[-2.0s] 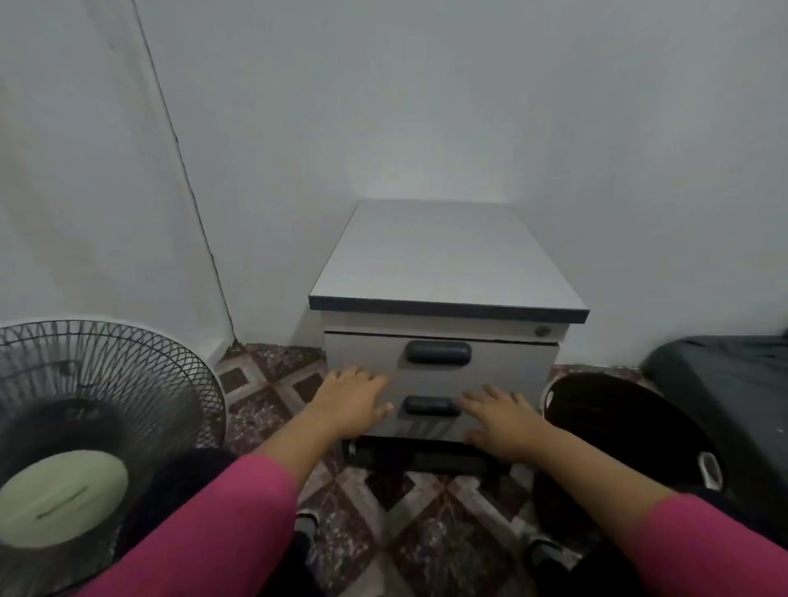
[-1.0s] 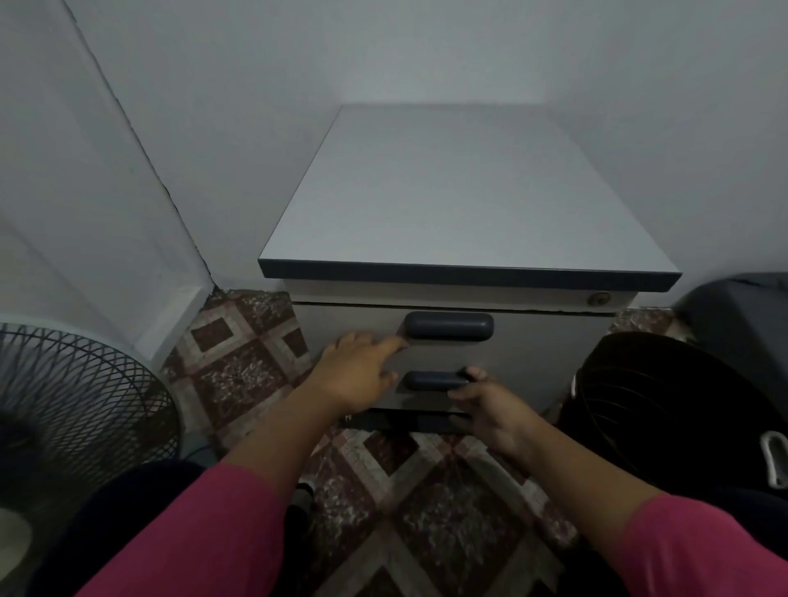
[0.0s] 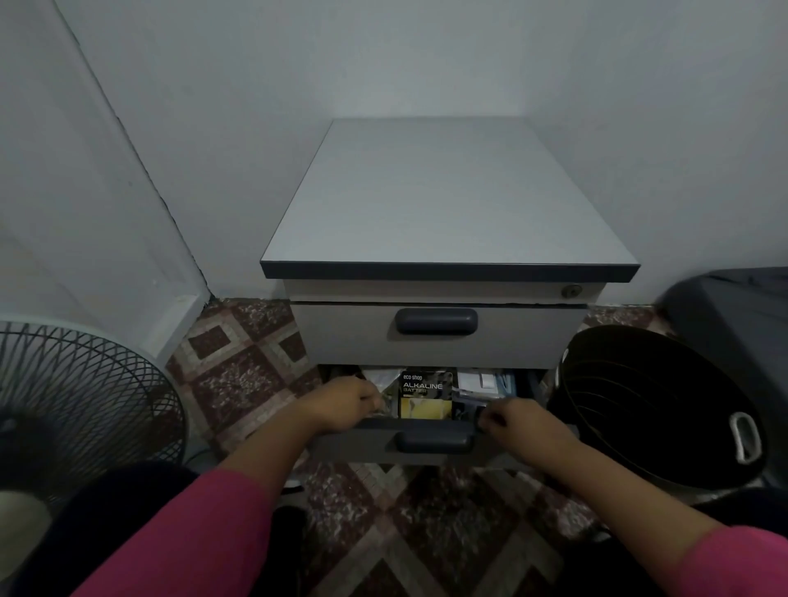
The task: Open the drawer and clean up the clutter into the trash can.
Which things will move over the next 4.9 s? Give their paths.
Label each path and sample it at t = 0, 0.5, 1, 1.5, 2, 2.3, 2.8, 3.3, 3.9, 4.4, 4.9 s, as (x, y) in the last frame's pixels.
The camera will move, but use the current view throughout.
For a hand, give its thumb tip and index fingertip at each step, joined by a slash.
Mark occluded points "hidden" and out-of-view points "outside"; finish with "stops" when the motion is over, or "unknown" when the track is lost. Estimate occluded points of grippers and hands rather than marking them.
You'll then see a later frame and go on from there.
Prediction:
grey drawer with dark handle: (433, 425) (433, 475) (434, 510) stops
black and yellow battery packaging: (426, 396) (426, 396) (426, 396) (426, 396) (433, 540) (455, 484) (524, 420) (653, 429) (592, 454) stops
white plastic pouch: (382, 382) (382, 382) (382, 382) (383, 486) (383, 501) (401, 462) (392, 451) (595, 421) hidden hidden hidden
left hand: (378, 398)/(375, 413) (373, 465)/(376, 482) (372, 540)/(367, 562) (377, 492)/(377, 508) (371, 481)/(413, 464) (376, 470)/(391, 470) (396, 432)/(395, 418) (584, 398)/(573, 395) (582, 386)/(588, 392) (475, 411)/(481, 409) (411, 442)/(413, 415)
right hand: (480, 417)/(482, 425) (483, 496)/(499, 501) (497, 589)/(504, 571) (467, 523)/(479, 517) (456, 539)/(456, 526) (486, 484)/(480, 476) (567, 432)/(557, 427) (723, 420)/(714, 430) (656, 434)/(641, 433) (619, 479)/(597, 459) (532, 443)/(517, 429)

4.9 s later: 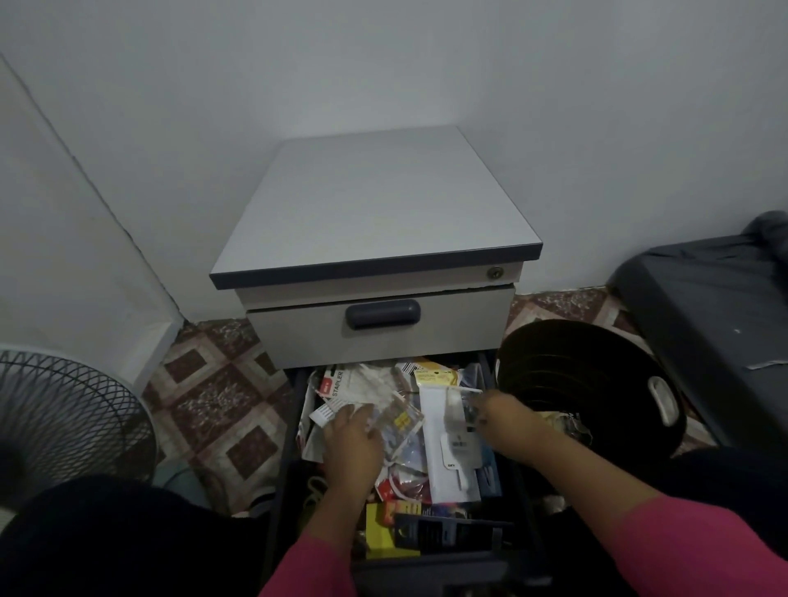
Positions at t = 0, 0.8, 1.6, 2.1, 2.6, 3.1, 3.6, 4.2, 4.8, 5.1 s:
long white packaging with yellow header: (449, 439) (438, 445) (434, 444) (428, 444) (424, 443) (477, 401) (605, 379) (578, 426) stops
clear plastic blister tray: (394, 421) (393, 420) (390, 422) (389, 431) (380, 429) (389, 437) (541, 409) hidden hidden hidden
torn lavender packaging card: hidden (436, 381) (436, 381) (436, 381) (436, 381) (436, 381) (436, 381) (436, 381) (421, 410) (424, 415)
left hand: (371, 428)/(372, 404) (386, 443)/(353, 439) (395, 427)/(373, 427) (398, 438)/(398, 433) (401, 428)/(398, 427) (388, 442)/(398, 439) (536, 410)/(541, 415) (455, 386)/(458, 386) (429, 441)/(400, 419) (424, 455)/(402, 430)
right hand: (478, 415)/(467, 405) (437, 462)/(456, 435) (440, 430)/(476, 421) (427, 443)/(471, 421) (422, 448)/(443, 426) (507, 410)/(487, 399) (624, 390)/(622, 398) (537, 376)/(542, 377) (476, 438)/(469, 406) (464, 443)/(463, 410)

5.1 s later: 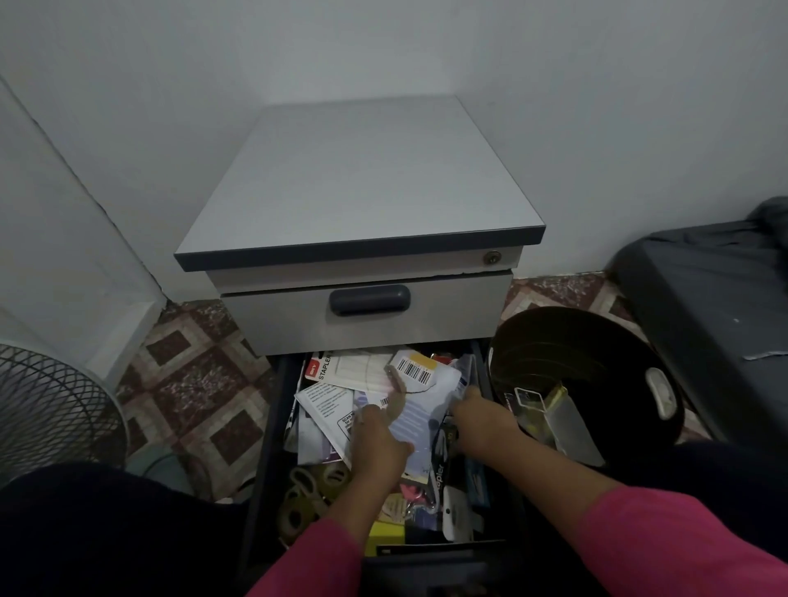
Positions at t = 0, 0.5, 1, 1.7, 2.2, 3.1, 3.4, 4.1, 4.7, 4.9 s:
torn lavender packaging card: (412, 406) (414, 406) (401, 405) (397, 403) (472, 399) hidden hidden hidden hidden hidden
blue blister packaging: (475, 468) (473, 473) (464, 445) (455, 444) (581, 375) (568, 400) (564, 407) stops
dark blue and orange packaging: (419, 517) (419, 517) (419, 517) (419, 517) (419, 517) (419, 517) (419, 517) (398, 535) (392, 538) (391, 537)
left hand: (412, 447)/(389, 421) (403, 448)/(386, 417) (379, 431)/(373, 411) (373, 427)/(374, 419) (450, 421)/(453, 401) (395, 422)/(395, 411) (345, 424)/(351, 412) (348, 439)/(357, 429) (369, 448)/(378, 442) (380, 459)/(385, 453)
right hand: (454, 435)/(453, 400) (444, 445)/(445, 419) (454, 411)/(457, 394) (441, 424)/(446, 411) (571, 354)/(579, 344) (481, 393)/(482, 391) (455, 495)/(437, 469) (442, 537)/(437, 496) (423, 538)/(410, 495) (424, 532)/(409, 497)

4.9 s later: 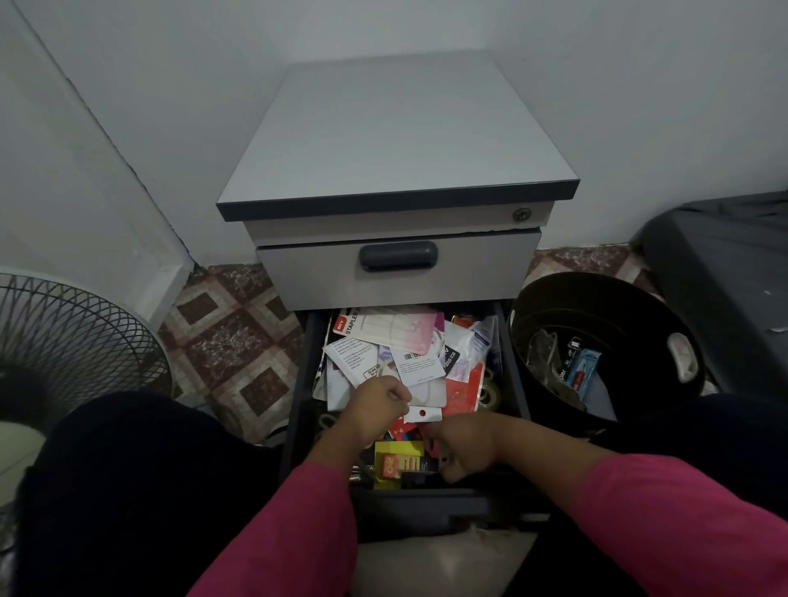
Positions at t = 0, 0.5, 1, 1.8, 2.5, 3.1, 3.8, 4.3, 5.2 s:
dark blue and orange packaging: (419, 466) (426, 466) (425, 467) (476, 373) (592, 354) hidden hidden hidden hidden
white packet with QR code: (352, 359) (352, 359) (353, 360) (344, 359) (550, 345) hidden hidden hidden hidden
pink stapler set packaging: (387, 327) (387, 327) (387, 327) (387, 327) (387, 327) (396, 324) (418, 356) (412, 359) (420, 366)
clear wrapper with purple label: (467, 347) (467, 347) (467, 347) (467, 347) (467, 347) (467, 347) (474, 335) (472, 338) (484, 327)
left hand: (404, 407)/(409, 402) (383, 390)/(396, 385) (373, 386)/(344, 368) (320, 356)/(323, 348) (541, 326)/(540, 329) (387, 343)/(388, 321) (414, 360)/(410, 359) (406, 361)/(371, 351) (413, 373)/(402, 373)
right hand: (445, 473)/(431, 443) (455, 461)/(437, 441) (453, 473)/(442, 452) (470, 385)/(471, 383) (581, 332)/(595, 352) (493, 332)/(491, 337) (455, 355)/(465, 356) (449, 367)/(453, 352) (480, 349)/(485, 334)

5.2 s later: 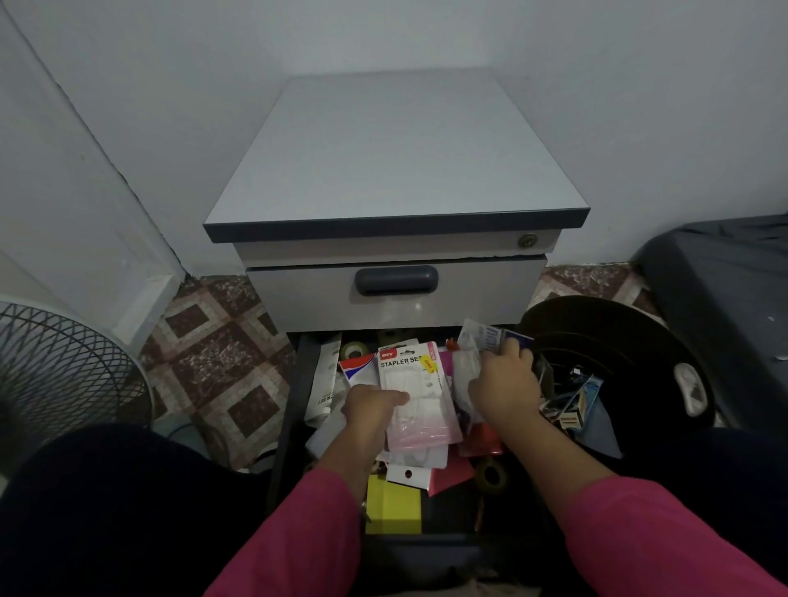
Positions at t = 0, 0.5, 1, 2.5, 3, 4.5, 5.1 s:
pink stapler set packaging: (417, 396) (408, 405) (402, 404) (559, 384) (575, 399) stops
clear wrapper with purple label: (485, 354) (477, 337) (469, 329) (631, 362) (624, 406) stops
white stapler backing cards: (419, 457) (419, 457) (419, 457) (419, 457) (419, 457) (391, 394) (382, 391)
long red and white packaging: (480, 439) (480, 439) (480, 439) (480, 439) (480, 439) (465, 393) (486, 382)
long silver wrapper with white hang tab: (409, 474) (409, 474) (409, 474) (409, 474) (409, 474) (409, 474) (431, 479)
left hand: (409, 402)/(398, 401) (392, 401)/(371, 393) (390, 391)/(361, 378) (542, 363)/(522, 362) (496, 366)/(512, 368) (385, 413)/(378, 395) (370, 404)/(368, 382)
right hand: (481, 378)/(485, 361) (477, 371)/(481, 363) (464, 370)/(469, 362) (640, 358)/(647, 361) (595, 350)/(608, 352) (450, 387)/(456, 395) (471, 375)/(481, 377)

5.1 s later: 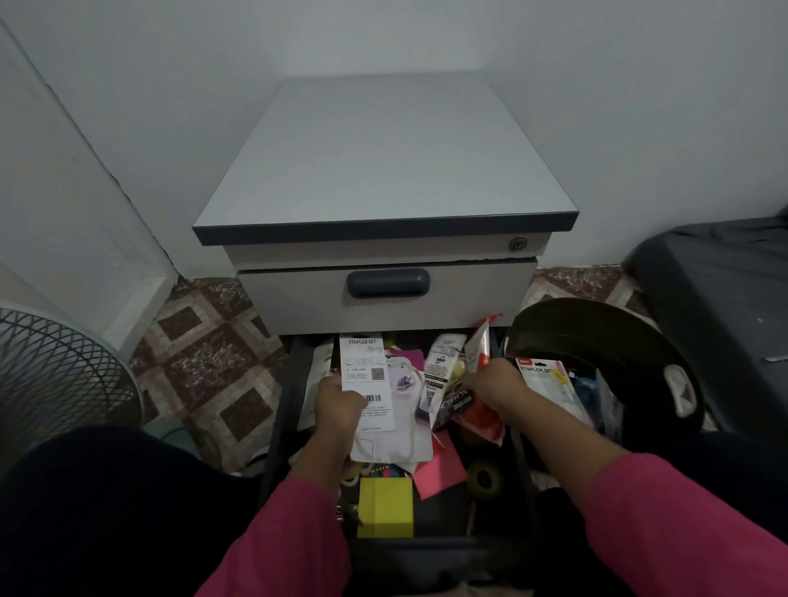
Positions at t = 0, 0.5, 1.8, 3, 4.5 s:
white stapler backing cards: (376, 394) (402, 391) (569, 385) stops
long red and white packaging: (479, 384) (525, 365) (560, 402) stops
long silver wrapper with white hang tab: (413, 478) (428, 475) (447, 443) (441, 453) (440, 457)
left hand: (362, 407)/(361, 385) (386, 405)/(395, 381) (470, 397)/(472, 380) (427, 388)/(427, 363) (401, 407)/(398, 374)
right hand: (464, 377)/(474, 379) (515, 370)/(522, 355) (577, 365)/(590, 358) (441, 372)/(439, 358) (446, 424)/(467, 406)

